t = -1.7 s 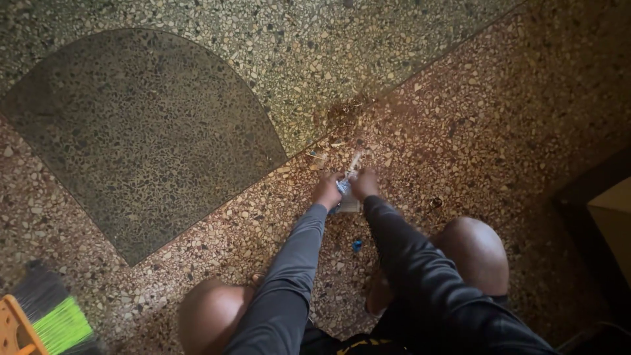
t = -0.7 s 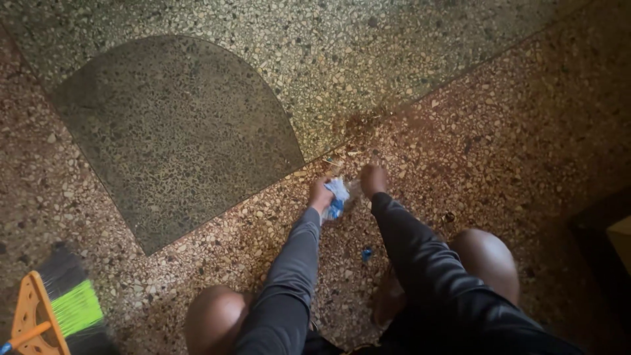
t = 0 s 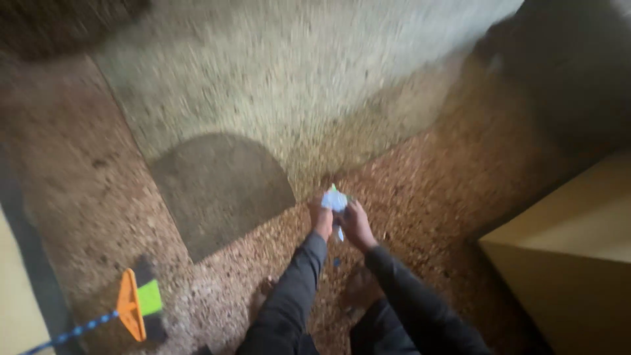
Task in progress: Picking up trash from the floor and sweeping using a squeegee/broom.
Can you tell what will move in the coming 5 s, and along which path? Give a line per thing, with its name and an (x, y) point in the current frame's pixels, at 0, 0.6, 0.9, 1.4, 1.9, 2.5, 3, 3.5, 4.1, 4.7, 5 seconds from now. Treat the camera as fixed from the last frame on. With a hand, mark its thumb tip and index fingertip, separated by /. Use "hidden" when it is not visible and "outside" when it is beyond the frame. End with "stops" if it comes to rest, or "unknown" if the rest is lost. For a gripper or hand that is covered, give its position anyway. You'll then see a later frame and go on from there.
crumpled blue and clear plastic wrappers: (335, 202) (386, 241) (400, 275) outside outside outside hidden outside outside outside outside
left hand: (330, 191)/(337, 194) (385, 232)/(391, 230) (390, 256)/(414, 267) outside outside outside outside outside outside outside outside
right hand: (333, 216)/(337, 202) (397, 276)/(397, 272) (404, 311)/(410, 307) outside outside outside unknown

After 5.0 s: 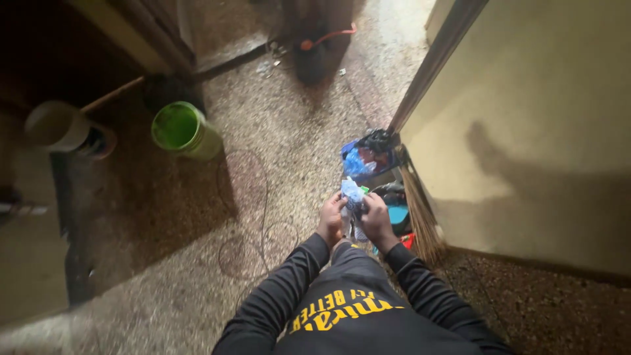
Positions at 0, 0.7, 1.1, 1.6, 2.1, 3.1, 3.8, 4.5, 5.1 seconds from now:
crumpled blue and clear plastic wrappers: (352, 193) (360, 159) (378, 151) (370, 152) stops
left hand: (347, 199)/(352, 191) (356, 159)/(360, 159) (374, 147)/(376, 146) (362, 155)/(359, 146) (382, 143)/(389, 153) (368, 167)/(374, 187) (392, 312)/(401, 326) (527, 354)/(513, 354) outside
right hand: (358, 212)/(358, 200) (364, 169)/(365, 163) (373, 163)/(374, 162) (360, 170)/(372, 166) (379, 137)/(383, 136) (347, 177)/(368, 170) (368, 332)/(381, 334) outside outside

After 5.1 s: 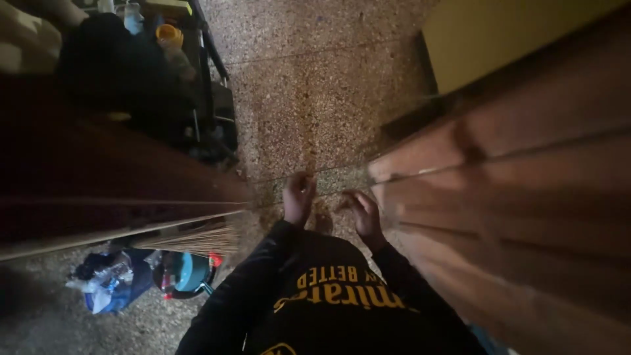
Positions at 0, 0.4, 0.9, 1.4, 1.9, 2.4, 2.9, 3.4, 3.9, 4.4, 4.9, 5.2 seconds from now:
left hand: (313, 175)/(310, 177) (308, 111)/(311, 111) (289, 9)/(285, 3) outside outside outside outside outside outside outside outside outside
right hand: (352, 198)/(343, 192) (330, 121)/(321, 116) (300, 18)/outside outside outside outside outside outside outside outside outside outside

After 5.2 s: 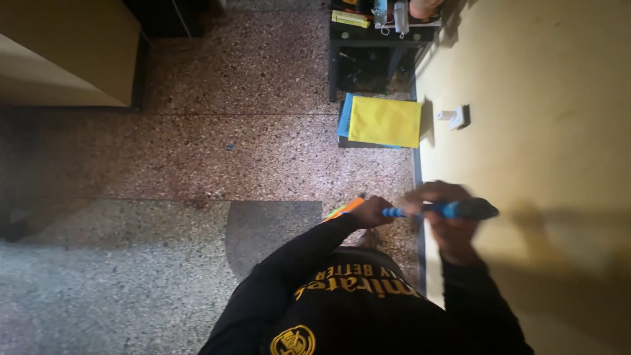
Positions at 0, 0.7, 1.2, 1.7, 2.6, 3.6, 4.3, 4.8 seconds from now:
broom with orange head and blue striped handle: (389, 212) (326, 212) (360, 226) (299, 200) (263, 276) (220, 151) (222, 208) (209, 210)
left hand: (393, 219)/(385, 217) (330, 211)/(327, 212) (361, 232)/(360, 230) (323, 215)/(315, 216) (255, 279)/(251, 285) (206, 147)/(205, 149) (197, 205)/(195, 203) (174, 209)/(175, 212)
right hand: (425, 214)/(427, 196) (364, 248)/(361, 247) (374, 280)/(367, 278) (337, 266)/(330, 271) (190, 304)/(176, 294) (89, 89)/(86, 90) (137, 162)/(136, 165) (129, 131)/(131, 135)

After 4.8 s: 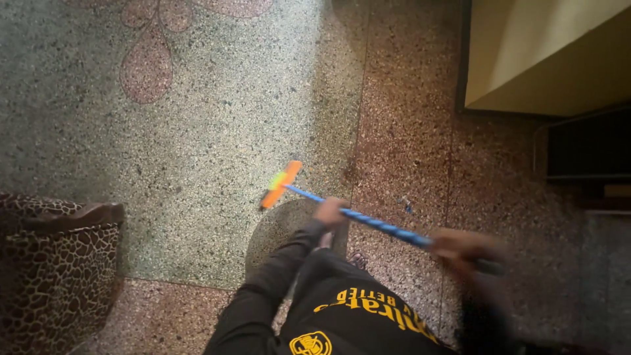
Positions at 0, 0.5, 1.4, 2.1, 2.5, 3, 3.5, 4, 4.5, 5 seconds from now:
broom with orange head and blue striped handle: (343, 211) (357, 203) (360, 192) (340, 180) (418, 212) (397, 175) (453, 201) (381, 148) (467, 185) (393, 135)
left hand: (349, 215)/(346, 214) (359, 210)/(358, 206) (362, 200)/(360, 199) (341, 188)/(333, 181) (402, 221)/(405, 218) (380, 186)/(375, 174) (428, 212)/(426, 208) (367, 161)/(365, 148) (445, 211)/(436, 206) (373, 154)/(372, 148)
right hand: (450, 238)/(445, 236) (424, 223)/(419, 222) (422, 228)/(417, 227) (393, 229)/(392, 226) (500, 260)/(495, 261) (489, 227)/(478, 229) (556, 240)/(543, 247) (435, 193)/(434, 194) (577, 237)/(568, 226) (445, 161)/(445, 168)

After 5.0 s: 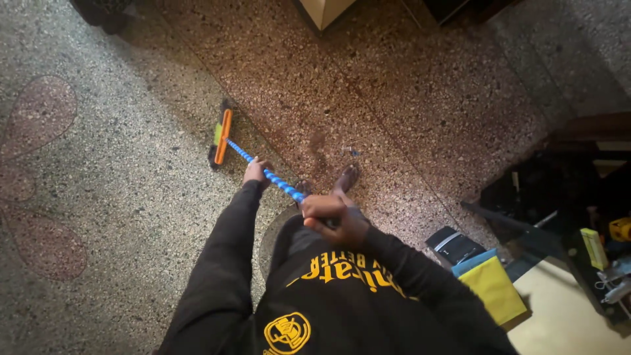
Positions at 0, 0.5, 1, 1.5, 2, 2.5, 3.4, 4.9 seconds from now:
broom with orange head and blue striped handle: (268, 175) (395, 149) (317, 144) (428, 131) (331, 111) (423, 81) (423, 87) (335, 220)
left hand: (279, 171)/(272, 168) (389, 152)/(385, 152) (303, 149)/(303, 143) (402, 143)/(403, 139) (319, 112)/(317, 110) (403, 111)/(401, 110) (396, 109)/(395, 107) (329, 212)/(325, 211)
right hand: (308, 222)/(315, 222) (501, 192)/(489, 182) (382, 178)/(382, 170) (584, 179)/(556, 177) (392, 136)/(393, 131) (585, 91)/(565, 91) (564, 70)/(547, 82) (405, 234)/(401, 233)

